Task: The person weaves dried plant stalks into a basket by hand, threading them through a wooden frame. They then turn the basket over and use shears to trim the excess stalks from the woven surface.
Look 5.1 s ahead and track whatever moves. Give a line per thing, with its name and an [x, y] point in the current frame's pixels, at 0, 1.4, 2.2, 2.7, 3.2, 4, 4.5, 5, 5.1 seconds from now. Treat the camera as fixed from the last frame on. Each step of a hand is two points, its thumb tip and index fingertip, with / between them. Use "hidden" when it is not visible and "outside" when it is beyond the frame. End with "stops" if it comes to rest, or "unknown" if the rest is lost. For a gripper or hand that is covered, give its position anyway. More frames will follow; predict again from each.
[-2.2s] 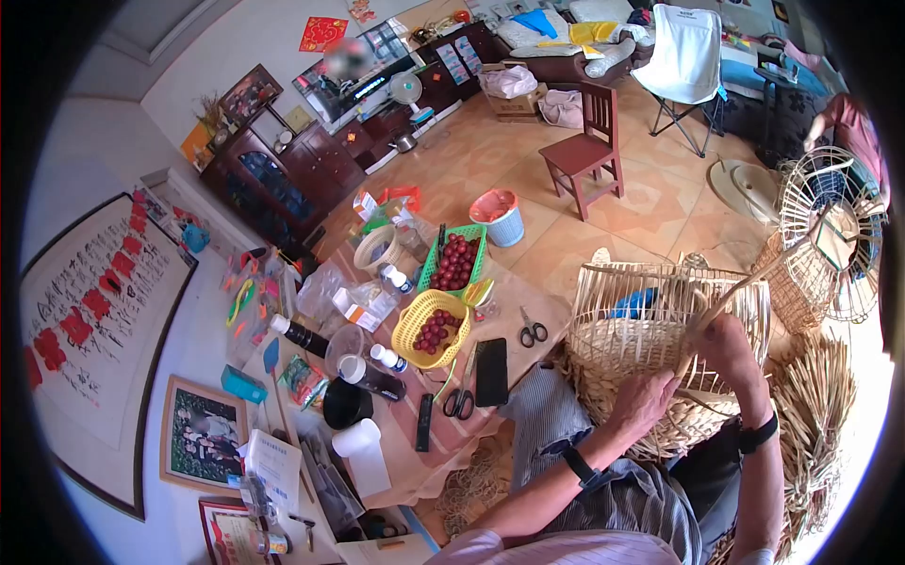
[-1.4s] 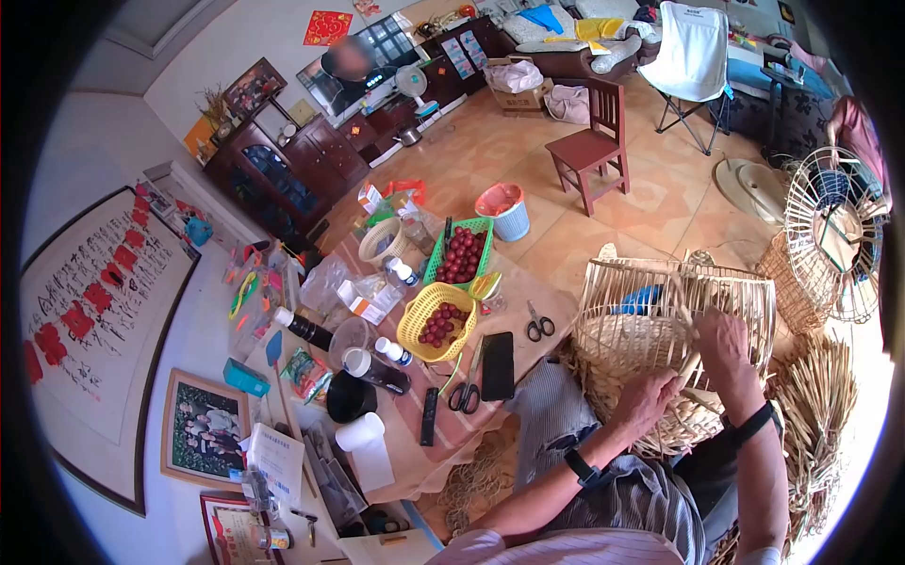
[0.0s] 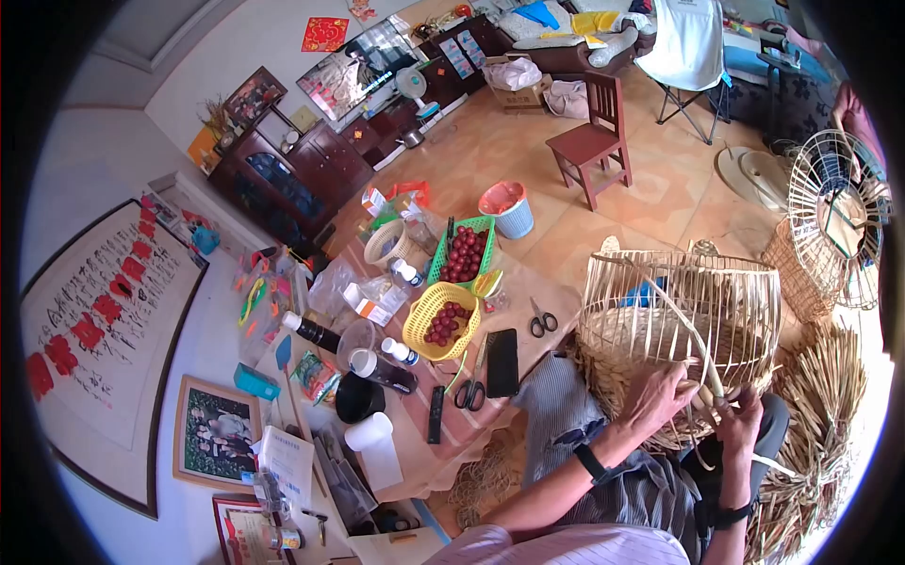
dried plant stalk: [703, 353] [724, 378] [766, 406] [757, 405] [771, 421] hidden hidden hidden hidden
dried plant stalk: [756, 458] [703, 423] [717, 416] [736, 425] [752, 408] [766, 385] [739, 399] [697, 440] [698, 438]
left hand: [694, 386]/[684, 375] [656, 352]/[668, 342] [671, 380]/[697, 370] [675, 405]/[699, 379] [692, 399]/[696, 383] [690, 390]/[696, 364] [680, 411]/[695, 378] [688, 394]/[693, 370] [687, 394]/[693, 376]
right hand: [715, 403]/[731, 401] [738, 398]/[718, 416] [733, 432]/[738, 437] [764, 432]/[732, 439] [719, 399]/[724, 383] [705, 373]/[709, 368] [704, 369]/[709, 354] [709, 382]/[713, 378] [709, 382]/[714, 379]

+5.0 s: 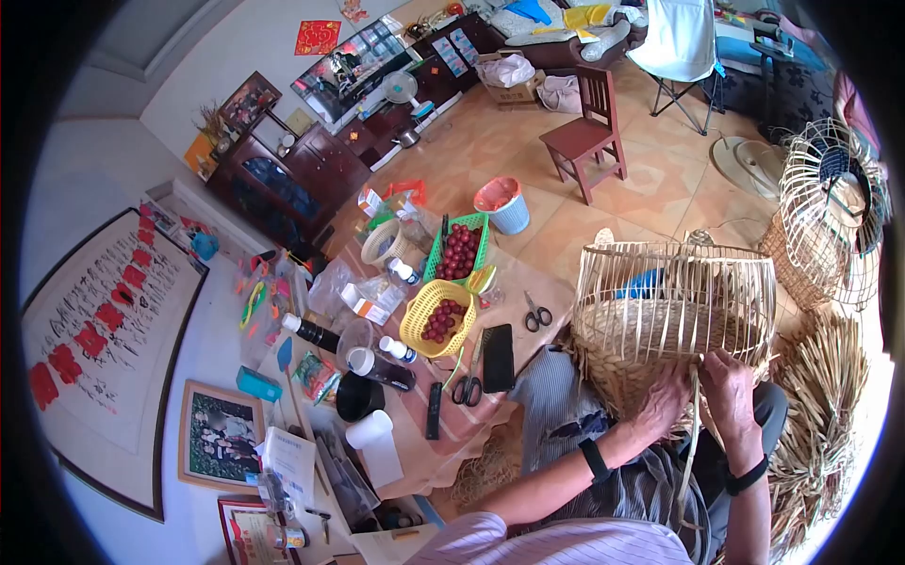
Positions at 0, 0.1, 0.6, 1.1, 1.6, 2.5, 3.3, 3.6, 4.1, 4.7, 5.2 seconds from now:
dried plant stalk: hidden hidden hidden hidden hidden [704, 424] [698, 425] [702, 429] [702, 429] [709, 443] [748, 389]
dried plant stalk: [694, 431] [695, 429] [687, 435] [689, 441] [680, 437] [678, 356] [689, 356] [689, 352] [734, 381] [771, 394] [793, 401]
left hand: [684, 385]/[689, 360] [683, 385]/[689, 367] [682, 379]/[688, 367] [682, 382]/[687, 374] [682, 389]/[688, 377] [692, 377]/[691, 361] [689, 374]/[696, 371] [642, 350]/[654, 338] [647, 352]/[671, 346] [683, 396]/[708, 368] [698, 389]/[706, 368]
right hand: [705, 373]/[708, 369] [704, 372]/[709, 369] [702, 377]/[703, 369] [703, 388]/[704, 364] [706, 378]/[708, 365] [742, 380]/[742, 381] [741, 370]/[747, 370] [726, 375]/[736, 359] [725, 397]/[721, 400] [781, 416]/[767, 423] [792, 399]/[773, 408]

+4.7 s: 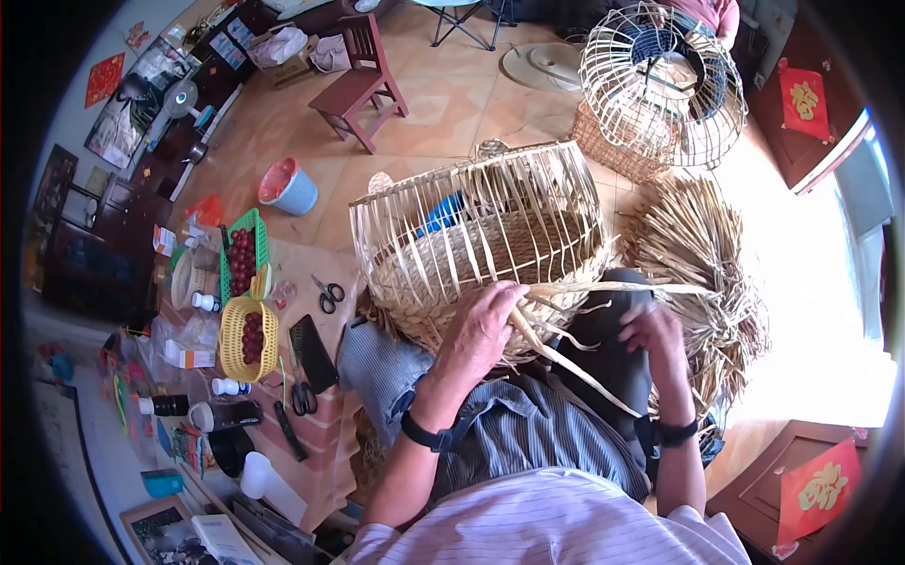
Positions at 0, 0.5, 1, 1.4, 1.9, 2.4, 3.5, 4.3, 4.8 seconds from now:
dried plant stalk: [566, 363] [585, 295] [575, 229] [574, 212] [546, 208] [512, 187] [594, 269] [647, 273] [553, 329]
dried plant stalk: [622, 287] [656, 287] [605, 279] [632, 276] [630, 279] [624, 281] [575, 311] [568, 232] [534, 249]
left hand: [509, 325]/[524, 287] [523, 312]/[522, 287] [516, 294]/[513, 277] [510, 293]/[507, 275] [512, 295]/[509, 269] [525, 280]/[521, 275] [527, 296]/[526, 282] [538, 288]/[538, 277] [462, 292]/[465, 279]
right hand: [646, 306]/[632, 315] [648, 299]/[624, 316] [578, 219]/[565, 227] [560, 219]/[552, 220] [532, 223]/[534, 212] [523, 211]/[529, 191] [598, 294]/[608, 292] [568, 259]/[583, 259] [520, 267]/[534, 269]

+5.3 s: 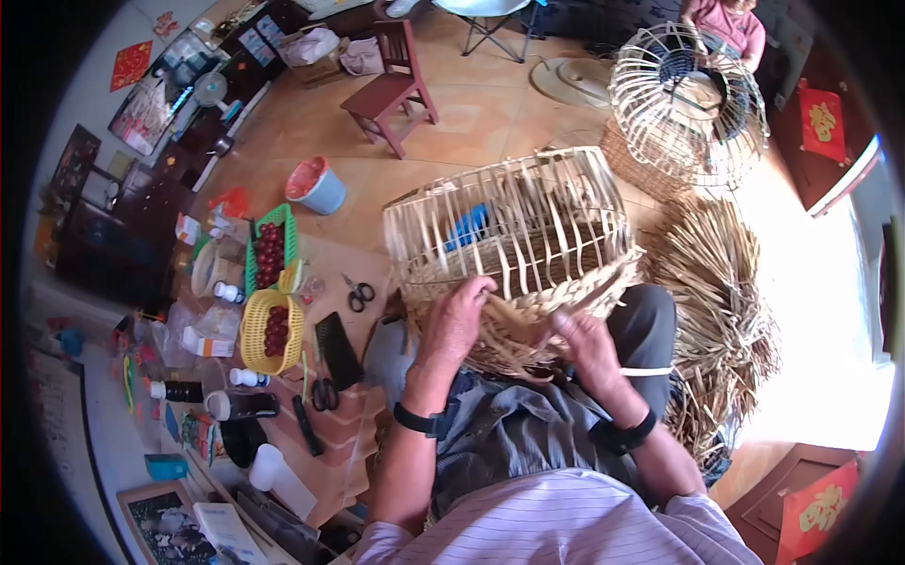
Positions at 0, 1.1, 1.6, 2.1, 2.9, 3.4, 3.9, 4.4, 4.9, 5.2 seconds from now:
woven basket with wooden frame: [509, 257] [509, 260] [504, 262] [520, 256] [543, 246] [537, 247] [529, 254] [507, 260] stops
dried plant stalk: [629, 371] [532, 304] [552, 301] [612, 295] [603, 276] [587, 309] [562, 354] [574, 350] [532, 209] [492, 202]
dried plant stalk: [559, 322] [567, 269] [518, 192] [428, 210] [491, 219] [542, 318] [576, 311] [599, 308] [583, 299] [556, 295]
left hand: [483, 297]/[489, 283] [503, 309]/[492, 291] [490, 293]/[485, 283] [487, 288]/[483, 284] [475, 283]/[469, 281] [480, 286]/[471, 281] [493, 315]/[503, 285] [506, 314]/[509, 286] [505, 302]/[500, 278] [514, 311]/[500, 269]
right hand: [555, 313]/[540, 338] [577, 284]/[556, 275] [491, 217]/[492, 220] [483, 236]/[487, 234] [510, 258]/[520, 237] [545, 338]/[554, 321] [581, 328]/[575, 350] [571, 382]/[565, 354] [518, 213]/[520, 224] [491, 213]/[493, 215]

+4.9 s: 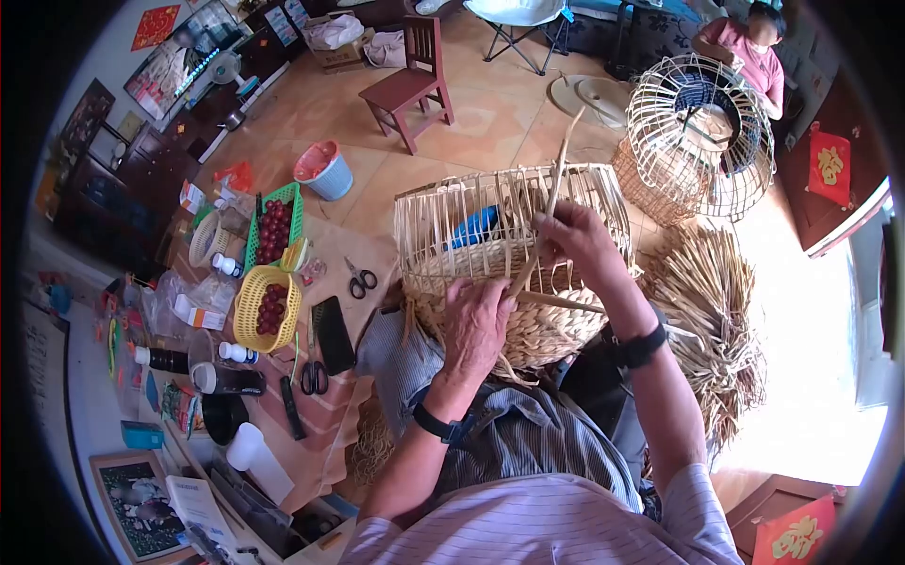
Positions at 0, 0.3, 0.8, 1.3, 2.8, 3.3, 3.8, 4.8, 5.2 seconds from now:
dried plant stalk: [549, 215] [505, 203] [500, 237] [498, 221] [615, 302] [662, 278] hidden hidden hidden
dried plant stalk: [587, 307] [561, 300] [559, 303] [544, 301] [606, 372] [635, 302] [629, 260] [497, 332] [512, 318]
left hand: [511, 302]/[509, 277] [518, 312]/[510, 270] [499, 317]/[510, 277] [524, 327]/[514, 280] [530, 316]/[537, 290] [523, 328]/[534, 277] [529, 331]/[533, 285] [523, 299]/[520, 284] [535, 297]/[533, 294]
right hand: [535, 216]/[535, 228] [508, 214]/[509, 216] [515, 229]/[517, 230] [524, 240]/[515, 220] [575, 345]/[589, 308] [566, 273]/[565, 259] [554, 279]/[555, 270] [542, 302]/[540, 294] [553, 298]/[551, 276]

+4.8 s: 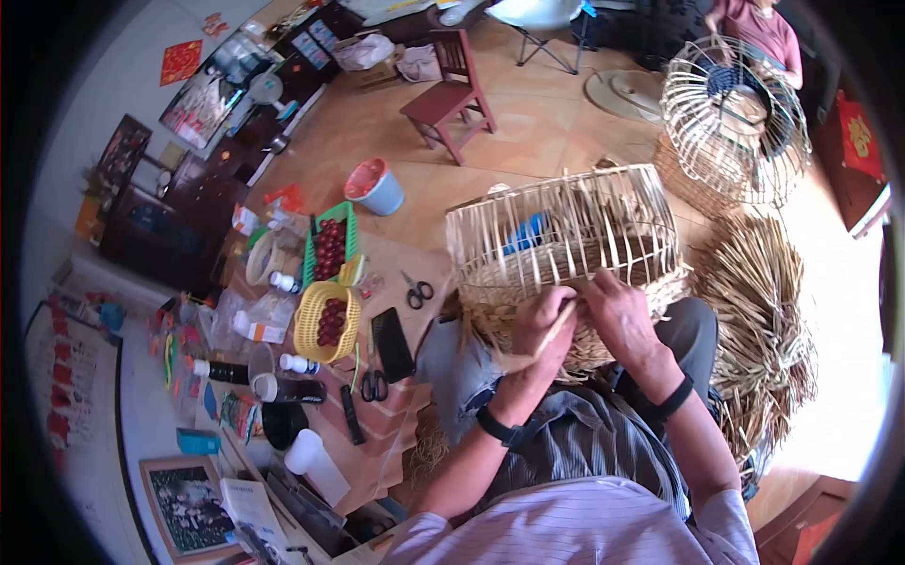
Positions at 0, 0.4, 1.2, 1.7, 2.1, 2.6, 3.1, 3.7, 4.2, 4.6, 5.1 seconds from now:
woven basket with wooden frame: [566, 266] [561, 269] [562, 271] [561, 273] [561, 273] [562, 272] [577, 274] [578, 180] [575, 205] [571, 217] [559, 200]
dried plant stalk: [549, 336] [563, 321] [588, 293] [619, 310] hidden hidden hidden hidden hidden hidden hidden
left hand: [572, 302]/[568, 288] [584, 300]/[582, 297] [504, 291]/[502, 284] [497, 350]/[497, 345] [518, 370]/[518, 370] [538, 382]/[547, 389] [549, 395]/[559, 378] [453, 164]/[457, 162] [507, 219]/[464, 202] [517, 268]/[458, 230] [484, 240]/[450, 203]
right hand: [590, 305]/[589, 296] [601, 300]/[598, 278] [637, 294]/[646, 289] [633, 331]/[635, 324] [721, 303]/[719, 294] [623, 198]/[631, 160] [591, 215]/[616, 217] [700, 209]/[683, 224] [571, 295]/[559, 294] [625, 221]/[597, 232] [617, 134]/[590, 127]

